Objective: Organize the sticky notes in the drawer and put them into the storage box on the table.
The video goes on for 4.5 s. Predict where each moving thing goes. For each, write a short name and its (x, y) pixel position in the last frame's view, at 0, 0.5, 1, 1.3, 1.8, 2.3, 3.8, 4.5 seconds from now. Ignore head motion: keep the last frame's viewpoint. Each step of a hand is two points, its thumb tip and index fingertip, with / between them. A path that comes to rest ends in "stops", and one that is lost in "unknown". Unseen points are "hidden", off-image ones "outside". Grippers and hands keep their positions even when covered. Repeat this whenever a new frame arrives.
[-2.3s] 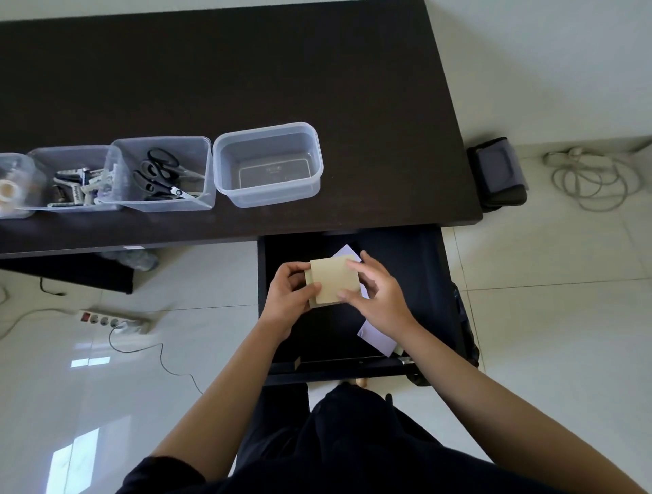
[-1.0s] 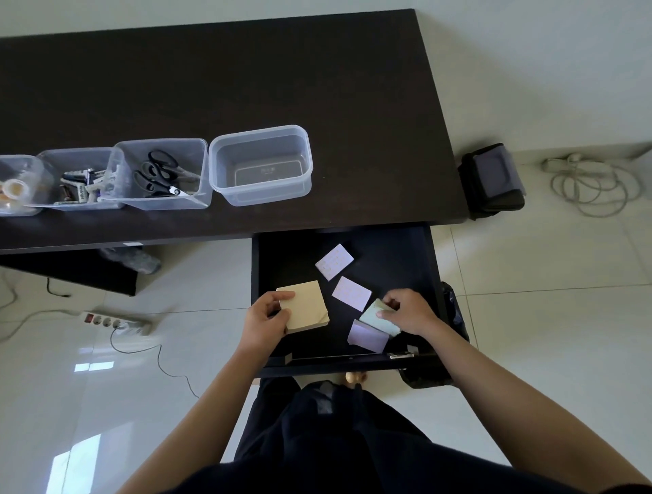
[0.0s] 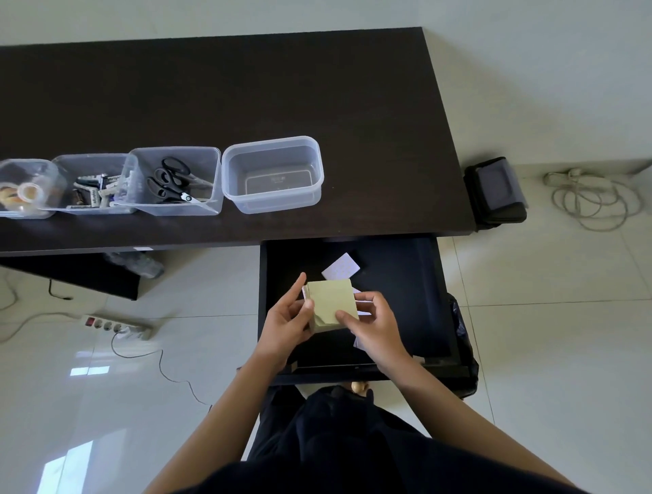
stack of yellow sticky notes: (330, 322) (310, 329) (301, 334) (299, 332) (315, 333) (316, 329) (287, 345) (301, 337)
pale green sticky note pad: (331, 303) (306, 317) (297, 322) (296, 319) (308, 314) (309, 315) (294, 329) hidden
thin lilac sticky note pad: (362, 343) (362, 343) (367, 342) (367, 321) (324, 309) (312, 305) (277, 329) hidden
peach sticky note pad with pale backing: (360, 303) (360, 303) (360, 303) (360, 303) (360, 303) (360, 303) (352, 305) (304, 306)
left hand: (312, 303)/(307, 274) (298, 325)/(297, 298) (287, 331)/(287, 304) (287, 328)/(287, 301) (307, 321)/(303, 289) (302, 317)/(293, 281) (276, 333)/(274, 304) (299, 324)/(293, 293)
right hand: (338, 313)/(351, 299) (353, 316)/(364, 309) (376, 349)/(376, 335) (375, 324)/(369, 313) (324, 291)/(331, 282) (318, 304)/(324, 285) (354, 314)/(360, 305) (301, 317)/(305, 311)

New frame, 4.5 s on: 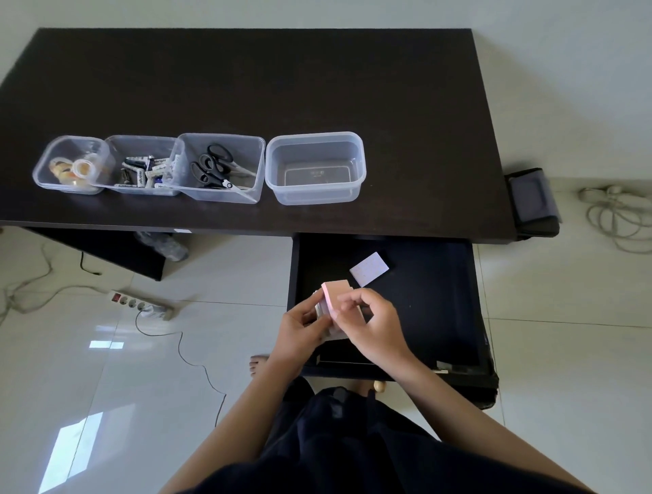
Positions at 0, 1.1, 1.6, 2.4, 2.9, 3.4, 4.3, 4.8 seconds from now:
stack of yellow sticky notes: (333, 330) (350, 319) (341, 324) (308, 321) (333, 326) (354, 304) (371, 289) (371, 283)
pale green sticky note pad: hidden (362, 300) (355, 304) (317, 305) (343, 311) (358, 297) (387, 270) (385, 268)
peach sticky note pad with pale backing: (339, 299) (346, 294) (337, 299) (301, 303) (327, 306) hidden hidden hidden
lilac sticky note pad: (369, 269) (369, 269) (369, 269) (368, 271) (366, 272) (354, 274) (369, 263) (363, 263)
left hand: (332, 317)/(328, 286) (330, 296)/(327, 269) (333, 311)/(329, 279) (297, 315)/(296, 282) (323, 315)/(323, 283) (346, 291)/(341, 260) (361, 273)/(346, 237) (366, 255)/(336, 238)
right hand: (337, 310)/(340, 305) (347, 303)/(358, 285) (338, 307)/(346, 290) (357, 282)/(383, 271) (371, 282)/(377, 274) (361, 292)/(366, 284) (373, 271)/(383, 256) (365, 274)/(376, 255)

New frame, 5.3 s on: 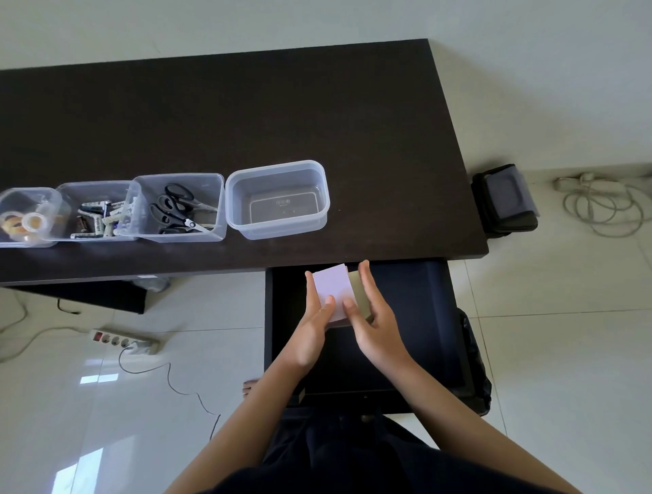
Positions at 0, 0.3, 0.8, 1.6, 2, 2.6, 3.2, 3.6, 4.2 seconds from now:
stack of yellow sticky notes: (342, 312) (340, 307) (334, 314) (323, 319) (320, 325) (314, 308) (268, 211) (252, 208) (260, 217)
pale green sticky note pad: (356, 294) (355, 290) (349, 298) (341, 297) (334, 306) (326, 286) (275, 184) (254, 182) (264, 199)
lilac sticky note pad: (334, 291) (332, 287) (327, 295) (314, 300) (311, 307) (300, 288) (248, 182) (229, 183) (242, 197)
left hand: (337, 288)/(308, 267) (332, 285)/(320, 261) (324, 298)/(321, 273) (323, 303)/(295, 268) (319, 306)/(294, 272) (306, 288)/(297, 257) (219, 194)/(212, 185) (237, 218)/(226, 182) (232, 211)/(226, 180)
right hand: (344, 299)/(363, 264) (338, 295)/(369, 260) (324, 303)/(356, 265) (316, 307)/(330, 270) (319, 306)/(334, 271) (307, 288)/(320, 241) (268, 182)/(271, 155) (244, 181)/(242, 160) (255, 196)/(274, 181)

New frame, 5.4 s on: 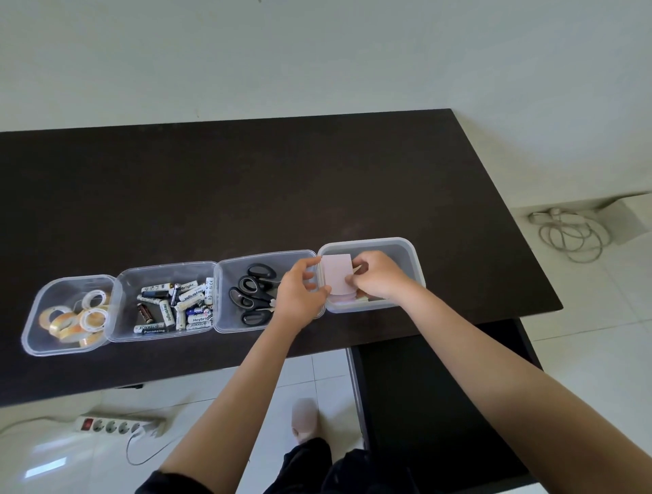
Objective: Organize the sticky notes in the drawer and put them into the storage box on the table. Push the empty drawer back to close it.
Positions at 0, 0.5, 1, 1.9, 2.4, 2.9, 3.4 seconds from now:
black desk drawer: (450, 409) (450, 409) (450, 409) (462, 397) (452, 366) (436, 337) hidden
left hand: (329, 286)/(318, 258) (328, 285)/(306, 258) (407, 453)/(384, 427) outside/(379, 486) (394, 444)/(367, 427) (372, 357)/(351, 351) (368, 346)/(351, 348)
right hand: (346, 277)/(347, 269) (355, 265)/(351, 267) (469, 458)/(455, 447) outside/(504, 473) (461, 427)/(511, 418) (423, 349)/(478, 338) (411, 336)/(424, 332)

